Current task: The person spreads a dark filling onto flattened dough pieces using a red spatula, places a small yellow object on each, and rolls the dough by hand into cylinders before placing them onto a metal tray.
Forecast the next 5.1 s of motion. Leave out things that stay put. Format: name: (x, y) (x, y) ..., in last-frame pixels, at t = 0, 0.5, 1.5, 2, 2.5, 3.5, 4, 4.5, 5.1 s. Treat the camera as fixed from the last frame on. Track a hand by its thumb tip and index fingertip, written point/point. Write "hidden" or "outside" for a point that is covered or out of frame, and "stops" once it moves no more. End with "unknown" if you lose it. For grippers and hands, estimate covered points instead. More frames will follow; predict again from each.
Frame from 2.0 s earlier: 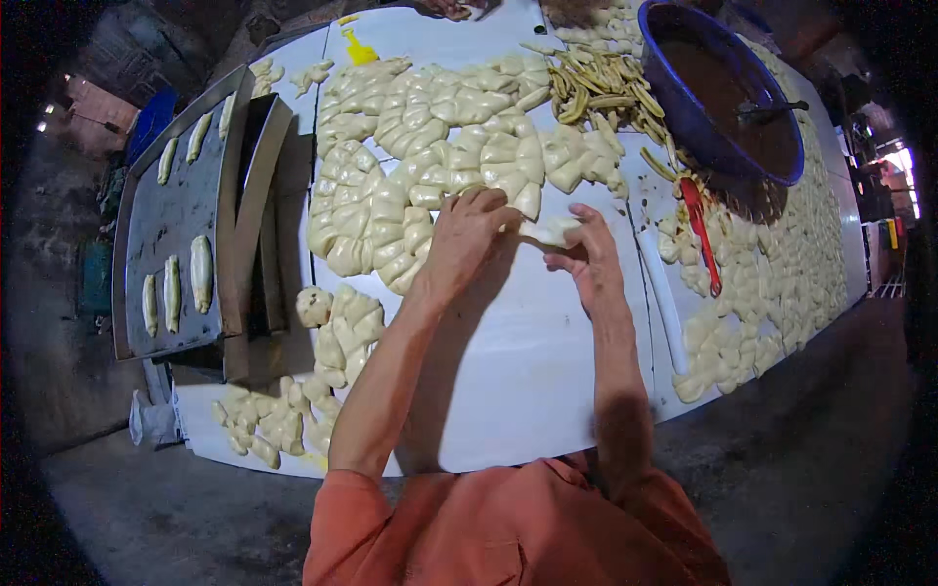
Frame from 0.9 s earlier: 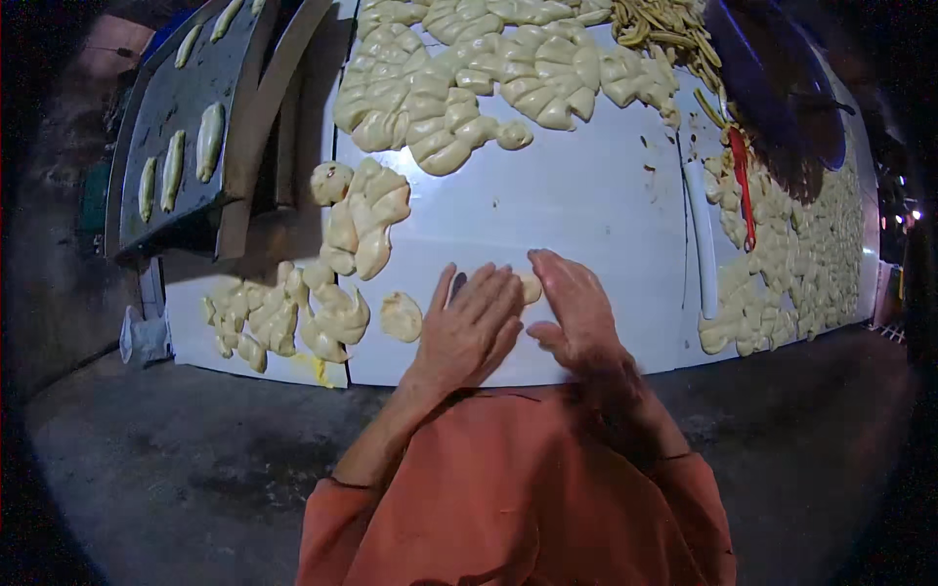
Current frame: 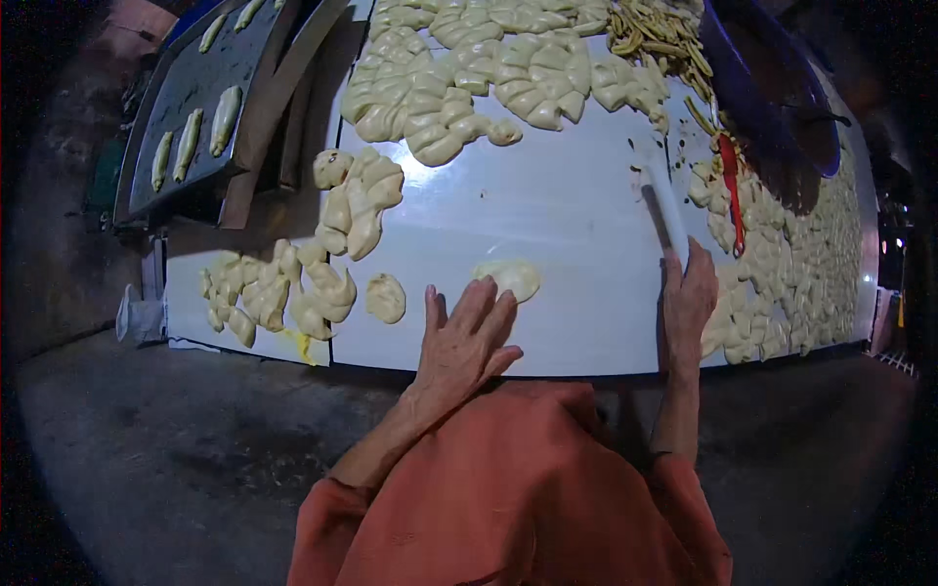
pale dough piece: hidden hidden hidden hidden hidden hidden hidden (710, 197) (732, 213)
white rolling pin: (667, 209) (510, 263) (522, 300) (509, 283) (482, 198) (569, 175) stops
left hand: (515, 353)/(502, 291) (491, 262)/(464, 214) (508, 305)/(486, 256) (492, 288)/(457, 245) (458, 127)/(428, 89) (493, 271)/(466, 213) (647, 235)/(657, 191) (694, 202)/(704, 185) (705, 217)/(715, 190)
right hand: (666, 258)/(684, 239) (527, 258)/(533, 214) (544, 313)/(543, 269) (535, 285)/(539, 237) (514, 195)/(508, 149) (599, 223)/(611, 196) (703, 208)/(703, 193) (707, 212)/(714, 188) (736, 219)/(740, 204)

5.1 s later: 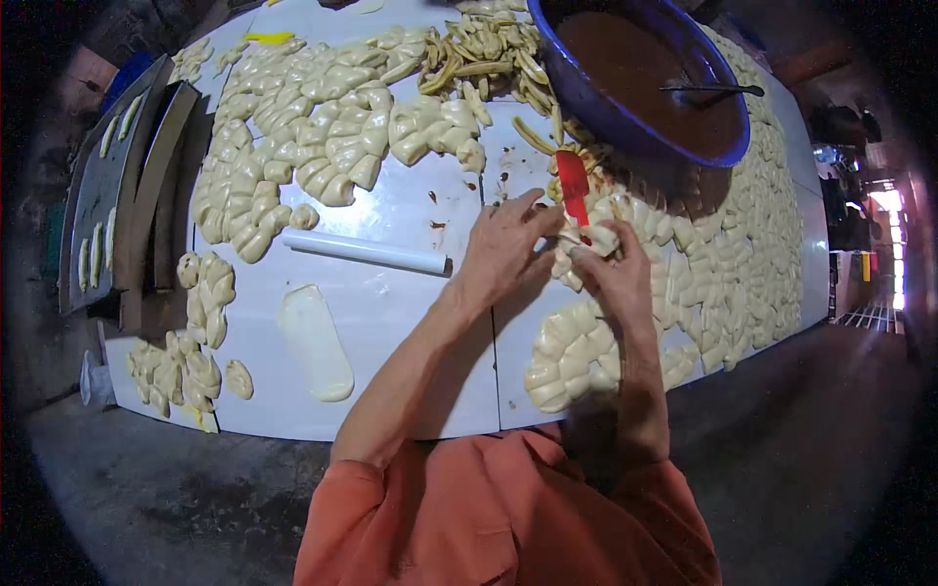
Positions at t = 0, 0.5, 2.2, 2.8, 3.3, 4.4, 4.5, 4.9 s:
pale dough piece: (589, 240) (610, 283) (413, 341) (417, 333) (400, 323) stops
white rolling pin: (366, 252) (366, 252) (366, 252) (359, 250) (412, 333) (430, 354) (442, 368) (435, 355)
left hand: (550, 254)/(559, 219) (564, 264)/(577, 249) (418, 380)/(403, 340) (461, 395)/(429, 342) (423, 370)/(382, 326) (411, 351)/(387, 307) (420, 376)/(396, 334) (423, 372)/(390, 333)
right hand: (590, 249)/(601, 227) (605, 295)/(612, 277) (421, 380)/(427, 304) (413, 291)/(408, 250) (469, 340)/(454, 308) (460, 348)/(448, 301) (471, 372)/(458, 333) (458, 355)/(451, 312)

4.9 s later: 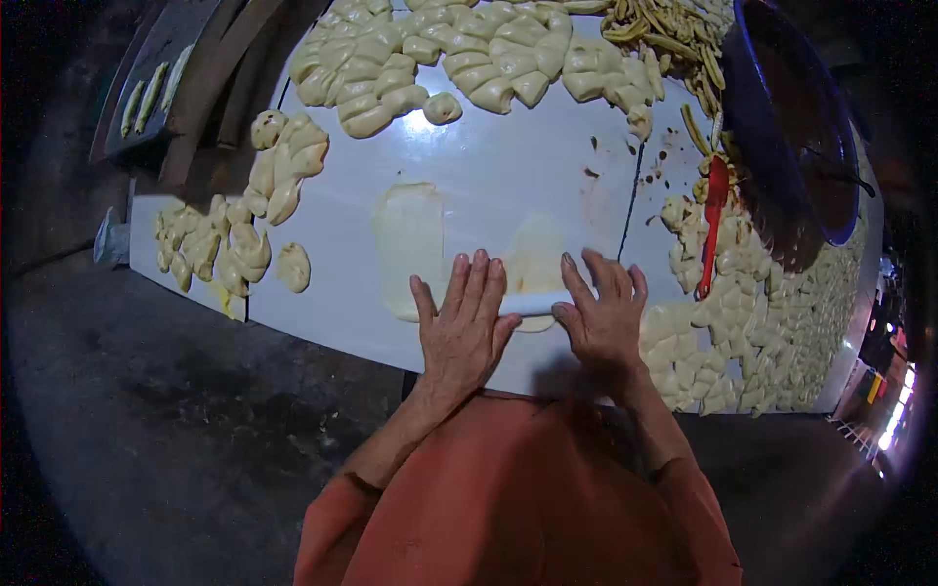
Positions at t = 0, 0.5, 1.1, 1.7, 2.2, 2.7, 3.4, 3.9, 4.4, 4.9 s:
white rolling pin: (529, 305) (522, 243) (523, 199) (524, 186) (611, 190) stops
red spatula: (712, 223) (712, 223) (712, 223) (712, 223) (712, 223) (712, 223) (707, 204) (813, 157) (774, 159) (792, 168)
left hand: (512, 319)/(493, 267) (486, 181)/(463, 134) (500, 200)/(488, 150) (492, 123)/(479, 78) (424, 241)/(393, 185) (434, 340)/(397, 277) (439, 359)/(412, 306) (424, 348)/(400, 305) stops
right hand: (551, 312)/(560, 266) (551, 172)/(574, 127) (552, 224)/(548, 180) (560, 207)/(559, 162) (431, 253)/(432, 187) (439, 369)/(427, 306) (703, 236)/(709, 223) (824, 188)/(830, 175) (787, 172)/(787, 166) (799, 177)/(792, 175)

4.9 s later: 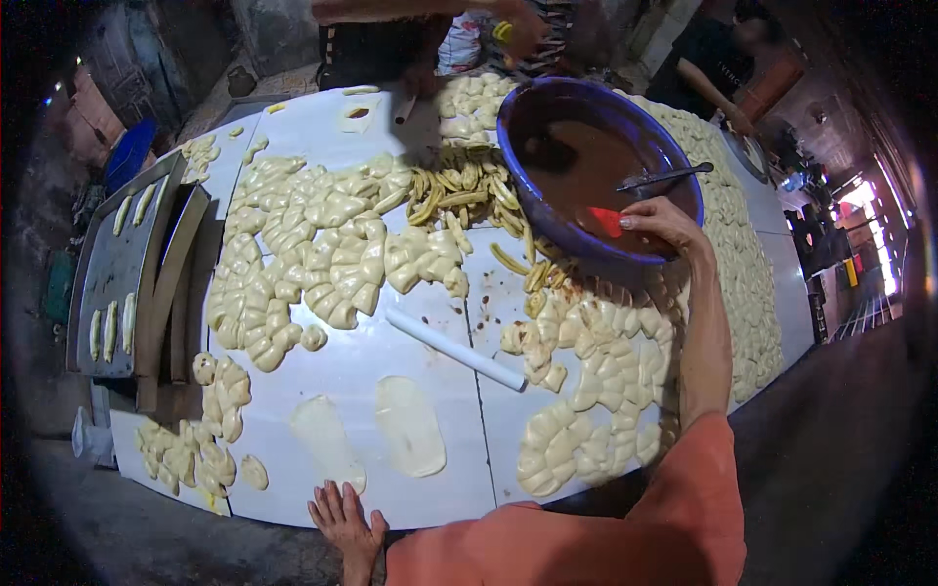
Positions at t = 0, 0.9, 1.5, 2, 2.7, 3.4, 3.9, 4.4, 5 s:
red spatula: (611, 221) (437, 423) (444, 419) (460, 407) (599, 215) (590, 207) (407, 407) (364, 458) (376, 457)
right hand: (618, 225)/(618, 224) (455, 427)/(459, 417) (462, 426)/(470, 418) (473, 416)/(479, 409) (602, 214)/(613, 202) (599, 210)/(596, 213) (424, 412)/(421, 392) (378, 470)/(375, 450) (389, 466)/(392, 447)

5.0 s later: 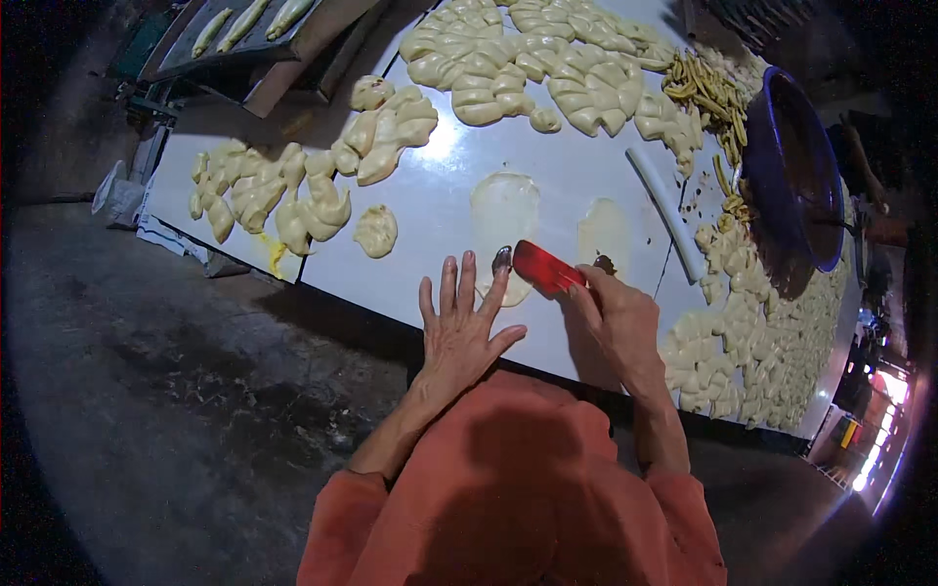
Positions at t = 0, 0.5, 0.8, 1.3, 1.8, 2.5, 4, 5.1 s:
red spatula: (553, 272) (558, 255) (548, 259) (821, 222) (805, 256) (738, 200) (746, 228) (735, 245)
left hand: (520, 331)/(503, 269) (519, 326)/(503, 268) (500, 337)/(488, 281) (469, 326)/(472, 292) (463, 328)/(466, 303) (454, 331)/(450, 297) (628, 218)/(642, 198) (614, 222)/(623, 206)
right hand: (578, 288)/(583, 270) (581, 276)/(583, 260) (569, 278)/(570, 265) (803, 243)/(809, 232) (796, 275)/(794, 277) (727, 219)/(731, 219) (737, 249)/(737, 257) (726, 250)/(727, 245)

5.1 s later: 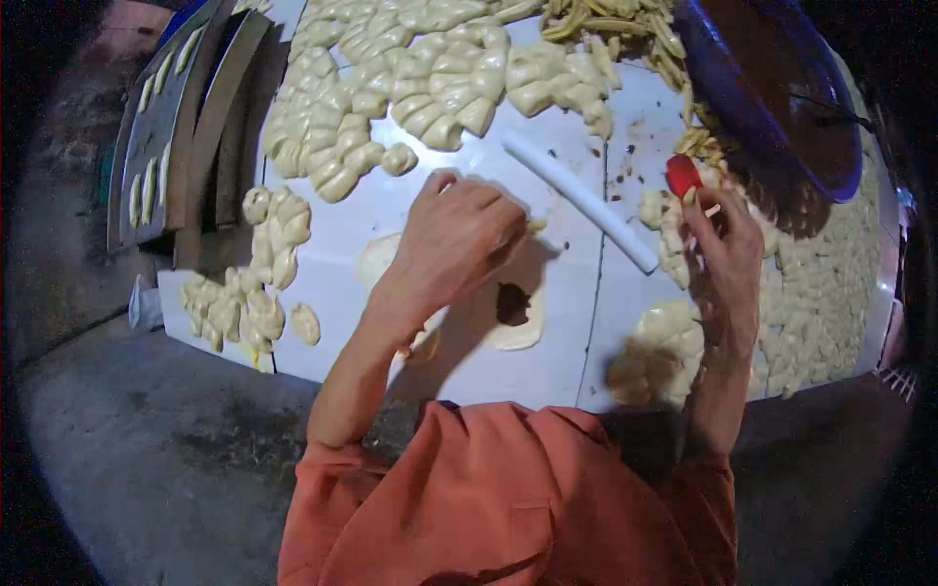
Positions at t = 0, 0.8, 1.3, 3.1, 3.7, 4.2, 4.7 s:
pale dough piece: (517, 296) (517, 296) (508, 280) (506, 269) (507, 256) (505, 252) (508, 244)
yellow banana slice: (533, 226) (415, 340) (404, 341) hidden hidden hidden hidden
yellow banana slice: (699, 204) (517, 309) (519, 309) hidden hidden hidden hidden
left hand: (506, 242)/(509, 221) (419, 351)/(418, 334) (500, 349)/(497, 341) (496, 302)/(495, 288) (487, 290)/(490, 272) (481, 281)/(483, 266) (481, 268)/(485, 252)
right hand: (687, 213)/(693, 201) (527, 322)/(521, 311) (541, 340)/(539, 327) (534, 289)/(528, 274) (529, 273)/(531, 259) (539, 273)/(528, 246) (536, 262)/(527, 234)

